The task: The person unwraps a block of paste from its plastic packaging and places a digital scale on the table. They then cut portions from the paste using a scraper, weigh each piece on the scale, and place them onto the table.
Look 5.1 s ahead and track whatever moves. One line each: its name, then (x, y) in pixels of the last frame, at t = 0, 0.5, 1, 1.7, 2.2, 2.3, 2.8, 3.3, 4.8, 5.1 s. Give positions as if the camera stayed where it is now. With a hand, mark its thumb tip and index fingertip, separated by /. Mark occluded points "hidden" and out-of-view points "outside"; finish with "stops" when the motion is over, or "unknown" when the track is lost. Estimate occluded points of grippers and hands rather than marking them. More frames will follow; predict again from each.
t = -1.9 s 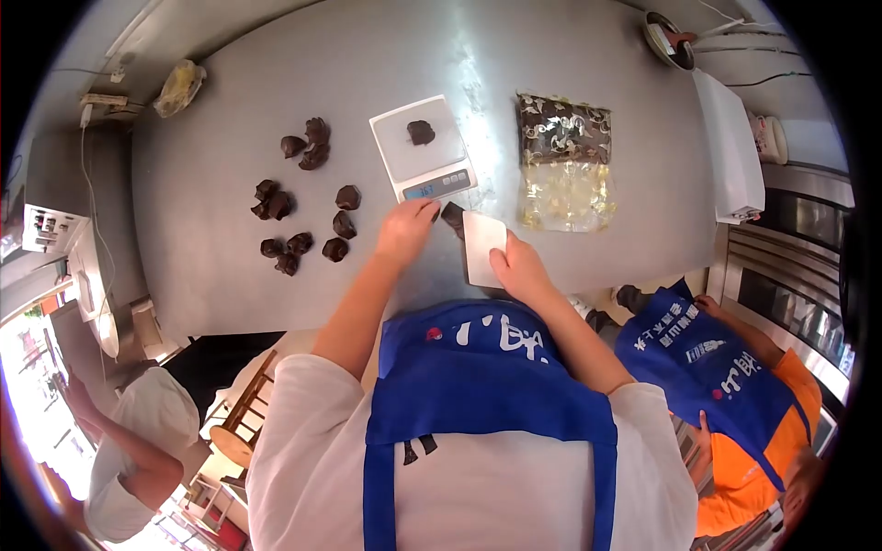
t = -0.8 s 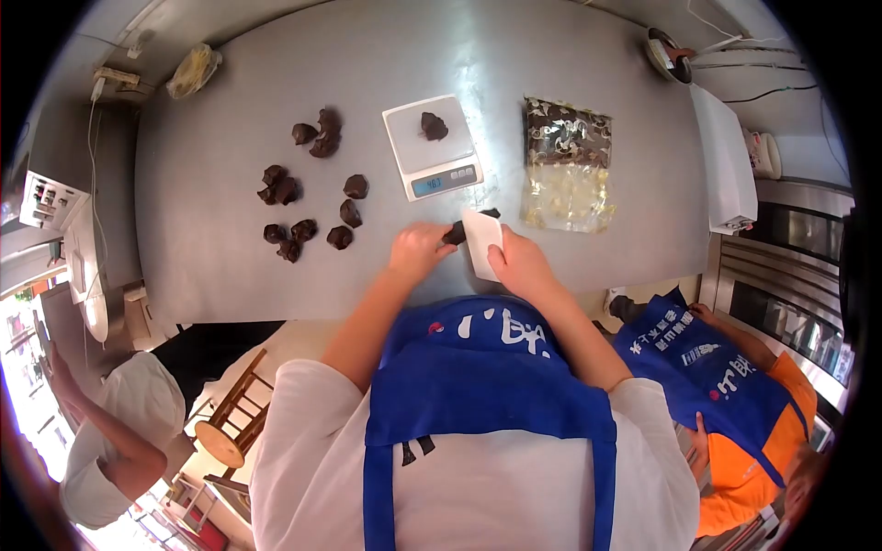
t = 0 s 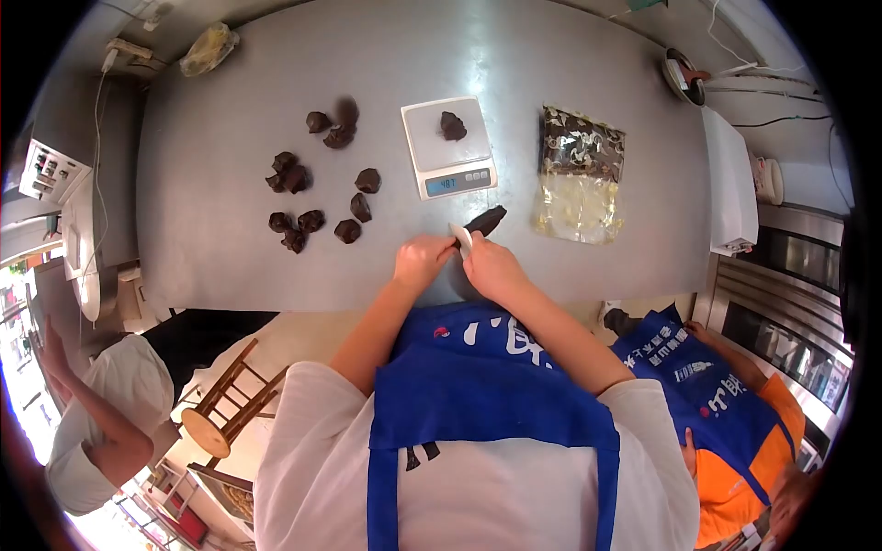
white plastic scraper: (462, 240) (521, 238) (497, 246) (474, 249) (466, 243) (466, 242) (494, 250) (482, 247) (480, 248) (494, 242)
dark paste strip: (481, 225) (482, 225) (482, 219) (480, 235) (475, 233) (475, 233) (462, 235) (462, 235) (481, 235) (470, 233)
dark paste portion: (452, 127) (452, 127) (452, 127) (452, 127) (452, 127) (452, 127) (460, 129) (398, 201) (337, 174) (337, 174)
left hand: (452, 249)/(452, 241) (455, 120)/(451, 112) (477, 246)/(472, 214) (456, 242)/(453, 231) (453, 239)/(451, 234) (454, 237)/(451, 234) (461, 136)/(467, 110) (394, 174)/(404, 178) (461, 255)/(463, 231) (459, 216)/(448, 192)
right hand: (471, 258)/(477, 248) (533, 241)/(533, 226) (501, 249)/(493, 248) (485, 264)/(491, 253) (476, 260)/(481, 253) (475, 257)/(480, 249) (502, 255)/(506, 242) (491, 253)/(497, 245) (486, 256)/(494, 246) (505, 243)/(507, 236)

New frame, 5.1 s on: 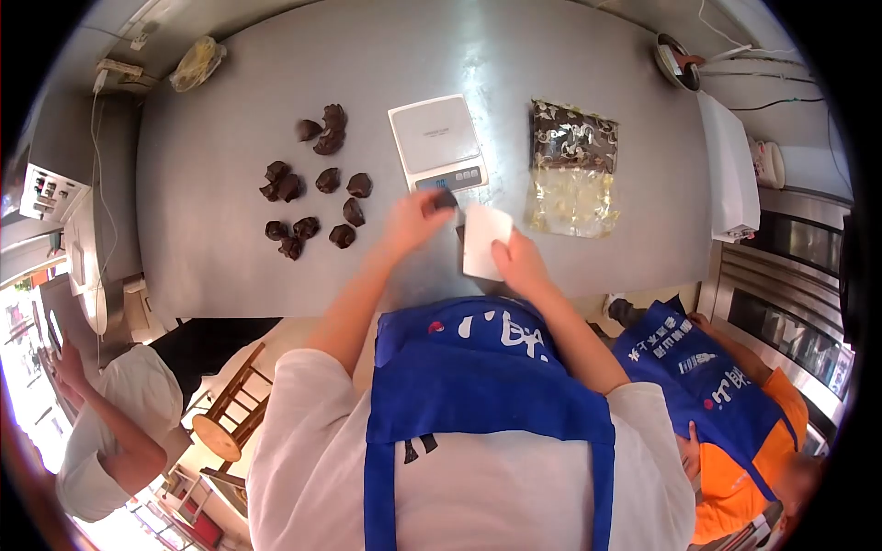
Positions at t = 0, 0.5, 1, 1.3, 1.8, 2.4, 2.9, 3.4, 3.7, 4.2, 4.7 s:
white plastic scraper: (485, 241) (504, 255) (473, 254) (463, 245) (490, 237) (492, 248) (469, 256) (457, 248) (477, 245) (505, 248) (486, 257)
dark paste strip: (462, 233) (480, 233) (473, 228) (471, 228) (462, 236) (474, 231) (470, 239) (467, 239) (463, 239) (463, 239) (461, 247)
dark paste portion: (442, 201) (416, 142) stops
left hand: (449, 217)/(438, 193) (467, 258)/(477, 227) (458, 252)/(456, 234) (452, 247)/(451, 234) (415, 153)/(410, 142) (473, 251)/(463, 217) (447, 249)/(444, 241) (445, 248)/(442, 244) (429, 192)/(419, 192) (450, 201)/(440, 159) (454, 258)/(458, 238)
right hand: (496, 242)/(499, 235) (511, 253)/(514, 247) (480, 265)/(488, 255) (471, 262)/(478, 255) (500, 241)/(501, 229) (498, 249)/(491, 246) (481, 270)/(488, 261) (467, 265)/(475, 257) (488, 249)/(494, 241) (514, 253)/(521, 248) (495, 263)/(503, 249)

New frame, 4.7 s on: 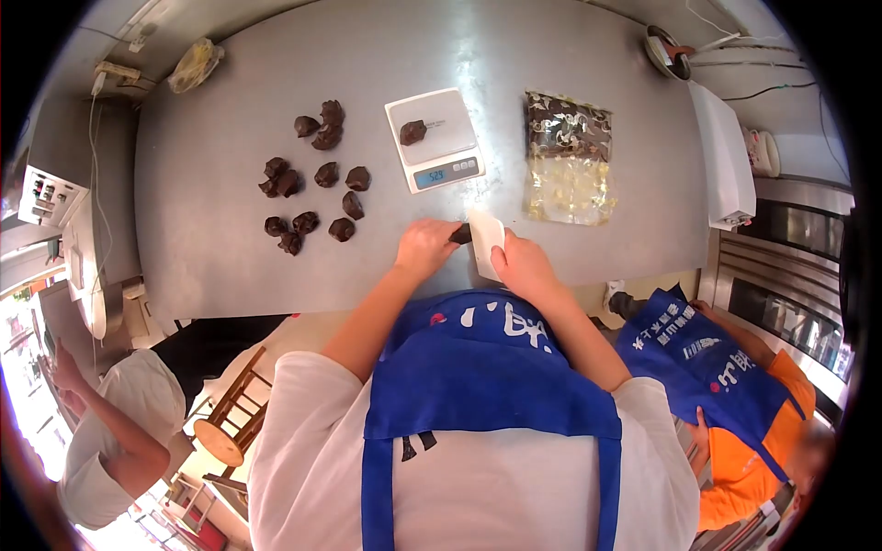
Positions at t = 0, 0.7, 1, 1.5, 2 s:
white plastic scraper: (487, 244) (496, 242) (469, 246) (463, 244) (488, 242)
left hand: (455, 246)/(458, 226) (434, 147)/(432, 122) (436, 181)/(440, 166) (447, 240)/(440, 233) (423, 138)/(417, 118)
right hand: (496, 248)/(503, 236) (506, 248)/(512, 238) (481, 254)/(489, 245) (474, 246)/(479, 239) (499, 248)/(503, 237)

